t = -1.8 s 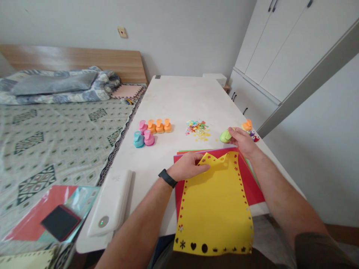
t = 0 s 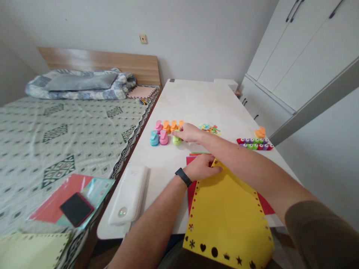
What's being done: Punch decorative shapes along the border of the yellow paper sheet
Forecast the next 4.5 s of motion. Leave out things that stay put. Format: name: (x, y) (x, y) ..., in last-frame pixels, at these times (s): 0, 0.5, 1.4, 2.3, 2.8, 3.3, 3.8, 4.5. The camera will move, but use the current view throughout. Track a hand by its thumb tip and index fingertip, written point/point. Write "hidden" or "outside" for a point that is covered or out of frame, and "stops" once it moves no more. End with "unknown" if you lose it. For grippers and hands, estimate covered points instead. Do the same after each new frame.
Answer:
yellow paper sheet with punched border: (227, 209) (225, 210) (225, 204) (228, 198) (229, 192) (229, 190) (228, 189) (227, 186)
orange craft punch: (260, 133) (260, 133) hidden (257, 123) (246, 140) (247, 141) (247, 141) (244, 146)
left hand: (222, 170)/(224, 169) (221, 170)/(226, 163) (222, 166)/(223, 167) (221, 159)/(221, 160) (219, 153)/(219, 150) (219, 153)/(218, 150) (218, 152)/(217, 149) (218, 150)/(216, 147)
right hand: (170, 134)/(178, 137) (165, 132)/(173, 134) (239, 116)/(242, 119) (259, 119)/(263, 121) (252, 136)/(248, 133) (253, 137)/(249, 137) (253, 137)/(248, 137) (248, 142)/(243, 141)

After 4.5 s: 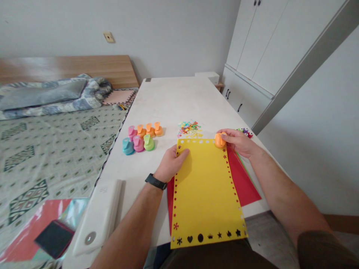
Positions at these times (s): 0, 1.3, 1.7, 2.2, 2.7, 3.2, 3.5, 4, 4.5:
yellow paper sheet with punched border: (205, 186) (203, 186) (203, 187) (203, 187) (204, 186) (204, 187) (204, 187) (204, 193) (203, 207)
orange craft punch: (220, 140) (220, 141) (221, 141) (221, 141) (221, 141) (224, 135) (227, 132) (222, 131) (218, 135)
left hand: (191, 150)/(193, 146) (191, 150)/(192, 146) (191, 150)/(192, 147) (191, 150)/(193, 146) (192, 150)/(193, 146) (191, 150)/(193, 146) (191, 150)/(192, 147) (192, 156)/(194, 155) (198, 176)/(195, 180)
right hand: (221, 136)/(219, 135) (221, 138)/(219, 135) (221, 137)/(219, 135) (221, 138)/(219, 135) (221, 137)/(220, 135) (226, 129)/(224, 131) (231, 125)/(229, 128) (226, 125)/(224, 125) (220, 126)/(218, 130)

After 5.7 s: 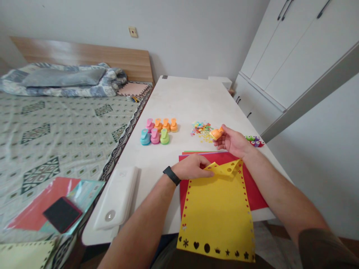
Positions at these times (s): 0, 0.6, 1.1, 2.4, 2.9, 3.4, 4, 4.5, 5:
yellow paper sheet with punched border: (216, 206) (216, 206) (215, 206) (216, 208) (216, 209) (214, 208) (221, 203) (221, 200) (219, 194)
orange craft punch: (217, 133) (217, 132) (221, 128) (185, 136) (172, 136) stops
left hand: (214, 175)/(205, 176) (214, 175)/(206, 176) (214, 175)/(205, 175) (214, 174)/(203, 175) (214, 175)/(207, 176) (214, 174)/(204, 175) (219, 170)/(218, 168) (216, 163)/(215, 162) (214, 157)/(213, 155)
right hand: (222, 126)/(216, 135) (222, 128)/(215, 137) (225, 123)/(218, 130) (182, 131)/(188, 134) (168, 132)/(174, 136) (211, 123)/(212, 125) (257, 137)/(251, 137) (263, 136)/(256, 137) (261, 136)/(255, 138)

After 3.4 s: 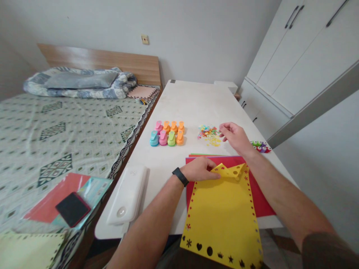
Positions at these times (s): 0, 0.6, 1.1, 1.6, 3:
yellow paper sheet with punched border: (221, 211) (228, 206) (228, 203) (226, 197) (227, 166)
left hand: (221, 177)/(210, 177) (226, 173)/(225, 172) (223, 166)/(221, 165) (221, 160)/(219, 158) (211, 171)/(212, 169)
right hand: (219, 127)/(219, 129) (265, 142)/(258, 142) (271, 142)/(264, 142) (269, 142)/(262, 143) (252, 149)/(244, 146)

